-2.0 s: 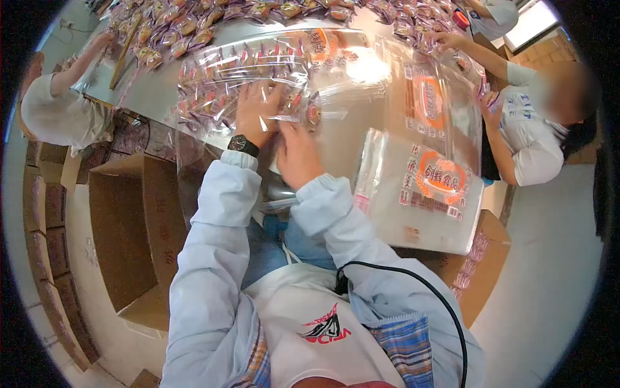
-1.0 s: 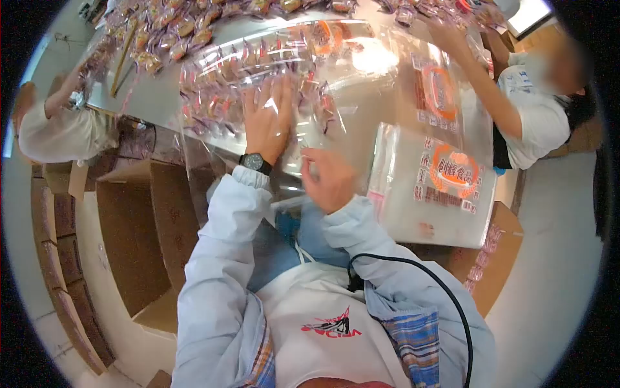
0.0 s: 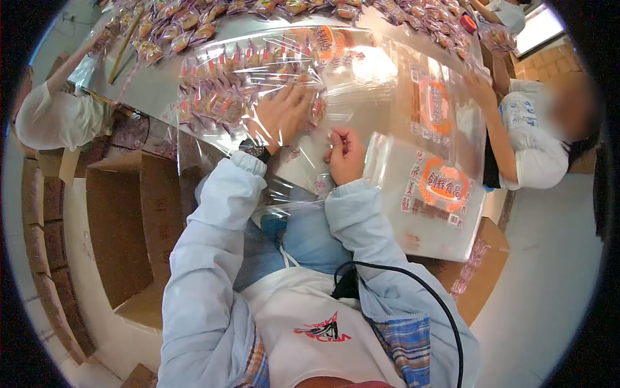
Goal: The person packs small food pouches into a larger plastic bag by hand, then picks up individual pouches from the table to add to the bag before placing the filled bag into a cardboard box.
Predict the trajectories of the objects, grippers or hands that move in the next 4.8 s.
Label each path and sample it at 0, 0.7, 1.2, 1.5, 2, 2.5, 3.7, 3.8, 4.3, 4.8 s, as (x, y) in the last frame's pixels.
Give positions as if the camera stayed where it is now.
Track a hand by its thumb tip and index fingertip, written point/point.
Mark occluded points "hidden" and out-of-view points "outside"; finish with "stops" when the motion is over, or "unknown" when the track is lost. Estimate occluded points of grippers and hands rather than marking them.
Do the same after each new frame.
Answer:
left hand: (305, 118)/(310, 86) (298, 104)/(304, 78) (270, 155)/(268, 130) (257, 139)/(222, 112) (246, 121)/(235, 101) (241, 113)/(234, 89) (230, 101)/(222, 81) (228, 100)/(222, 80) (273, 110)/(268, 81) (313, 100)/(314, 68)
right hand: (334, 136)/(330, 131) (333, 141)/(332, 138) (289, 170)/(296, 137) (265, 123)/(260, 100) (263, 115)/(261, 86) (272, 116)/(272, 88) (255, 98)/(266, 76) (258, 97)/(266, 79) (284, 163)/(278, 140) (327, 105)/(330, 88)

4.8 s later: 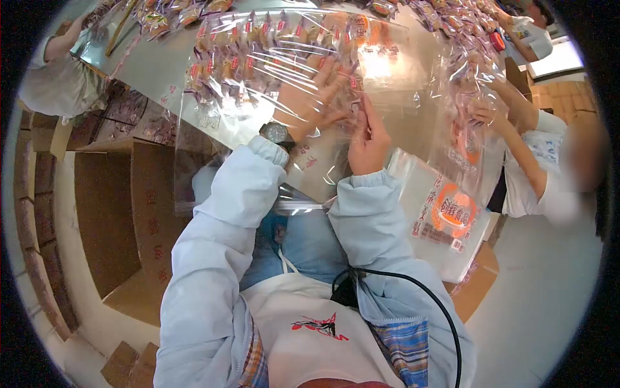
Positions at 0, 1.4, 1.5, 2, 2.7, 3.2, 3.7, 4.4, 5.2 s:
large clear plastic bag with rows of food pouches: (271, 92) (277, 86) (280, 89) (281, 95) (286, 92) (287, 92) (285, 93) (285, 95) (276, 94)
left hand: (339, 104)/(348, 67) (348, 103)/(356, 75) (351, 105)/(358, 79) (326, 112)/(341, 83) (294, 98)/(320, 73) (304, 106)/(320, 84) (316, 101)/(330, 72) (337, 115)/(355, 89) (346, 103)/(350, 91)
right hand: (356, 113)/(362, 94) (367, 117)/(365, 103) (370, 118)/(368, 105) (372, 120)/(372, 107) (369, 120)/(371, 107) (369, 122)/(369, 108) stops

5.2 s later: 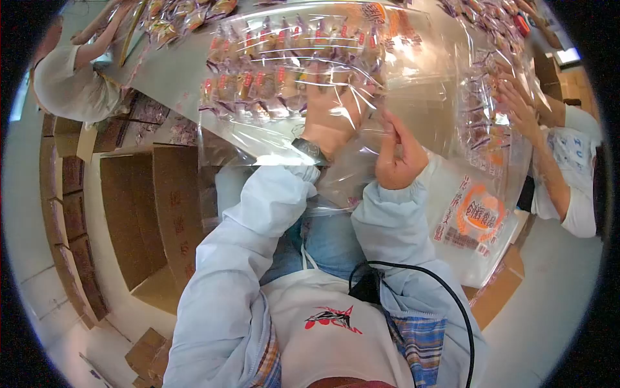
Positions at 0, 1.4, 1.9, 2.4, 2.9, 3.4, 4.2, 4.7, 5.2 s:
large clear plastic bag with rows of food pouches: (289, 97) (301, 86) (300, 86) (292, 88) (291, 91) (294, 93) (304, 88) (308, 87) (307, 80)
left hand: (364, 102)/(367, 88) (286, 119)/(276, 93) (290, 132)/(295, 115) (296, 127)/(303, 105) (368, 107)/(379, 78) (374, 108)/(380, 82) (311, 165)/(305, 135) (284, 131)/(268, 114) (283, 129)/(259, 103)
right hand: (388, 128)/(389, 110) (316, 95)/(303, 66) (334, 134)/(343, 107) (334, 151)/(342, 125) (374, 154)/(378, 148) (378, 163)/(379, 163) (332, 236)/(336, 216) (289, 132)/(287, 98) (275, 101)/(268, 70)

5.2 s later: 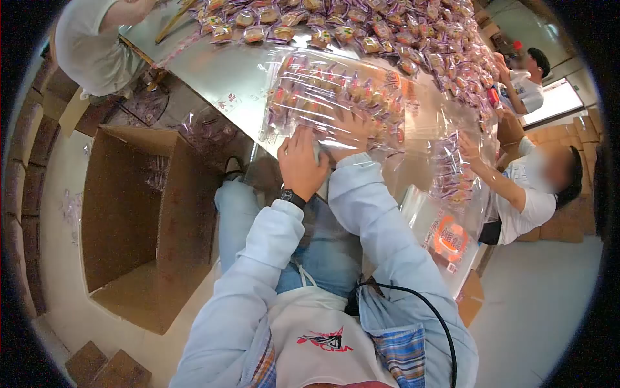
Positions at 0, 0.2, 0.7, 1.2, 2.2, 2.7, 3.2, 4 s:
left hand: (321, 152)/(310, 126) (323, 153)/(309, 124) (328, 159)/(312, 138) (327, 155)/(312, 122) (317, 291)/(324, 292) (242, 203)/(238, 197) (255, 181)/(249, 185) (258, 178)/(252, 182)
right hand: (318, 128)/(324, 103) (323, 126)/(325, 100) (328, 130)/(336, 109) (327, 123)/(332, 113) (425, 185)/(436, 172) (396, 55)/(405, 49) (320, 21)/(337, 17) (353, 22)/(357, 30)

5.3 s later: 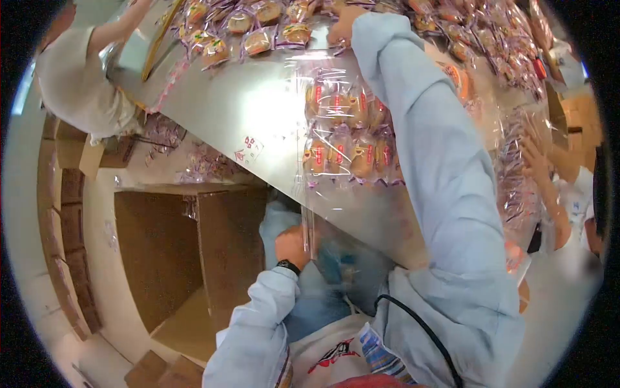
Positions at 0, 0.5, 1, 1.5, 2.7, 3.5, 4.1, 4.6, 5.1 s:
large clear plastic bag with rows of food pouches: (373, 160) (373, 160) (373, 160) (373, 160) (373, 160) (373, 160) (382, 220) (392, 204) (397, 186)
handful of purple-edged food pouches: hidden (348, 29) outside (390, 28) (423, 27) (401, 46) (415, 311) (401, 276) (420, 233)
left hand: (316, 230)/(308, 232) (307, 228)/(300, 231) (303, 229)/(296, 233) (303, 229)/(297, 235) (308, 232)/(302, 236) (312, 234)/(304, 234) (301, 287)/(292, 281) (351, 258)/(346, 250) (362, 248)/(356, 239)
right hand: (331, 34)/(336, 7) (343, 35)/(346, 7) outside (377, 37)/(381, 8) (413, 43)/(409, 20) (386, 40)/(401, 14) (409, 326)/(415, 279) (389, 277)/(390, 229) (418, 225)/(416, 211)

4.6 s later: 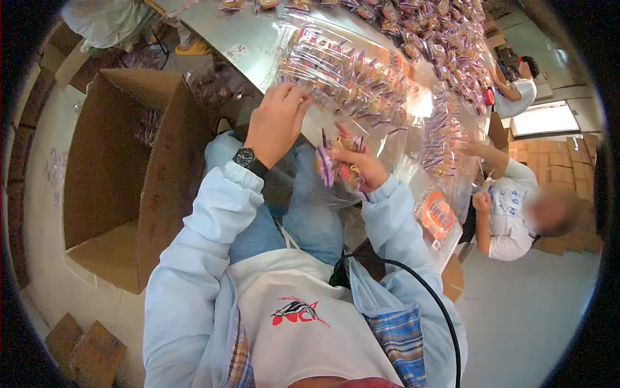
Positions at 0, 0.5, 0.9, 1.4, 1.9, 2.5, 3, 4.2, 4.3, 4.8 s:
large clear plastic bag with rows of food pouches: (337, 105) (342, 96) (346, 93) (339, 102) (342, 102) (347, 101) (341, 100) stops
handful of purple-edged food pouches: (341, 163) (358, 133) (360, 134) (322, 115) (315, 119) (318, 117) (322, 109) (327, 124) (327, 124) (333, 130)
left hand: (307, 104)/(304, 96) (316, 101)/(312, 94) (314, 104)/(309, 98) (307, 122)/(283, 100) (298, 116)/(284, 104) (303, 117)/(283, 106) (325, 133)/(319, 115) (326, 122)/(317, 112) (328, 124)/(316, 110) (331, 142)/(323, 129)
right hand: (332, 151)/(334, 123) (357, 121)/(355, 115) (349, 131)/(364, 107) (311, 114)/(326, 81) (315, 115)/(331, 94) (328, 114)/(336, 96) (332, 114)/(335, 103) (347, 111)/(345, 105) (339, 116)/(339, 104) (340, 139)/(350, 125)

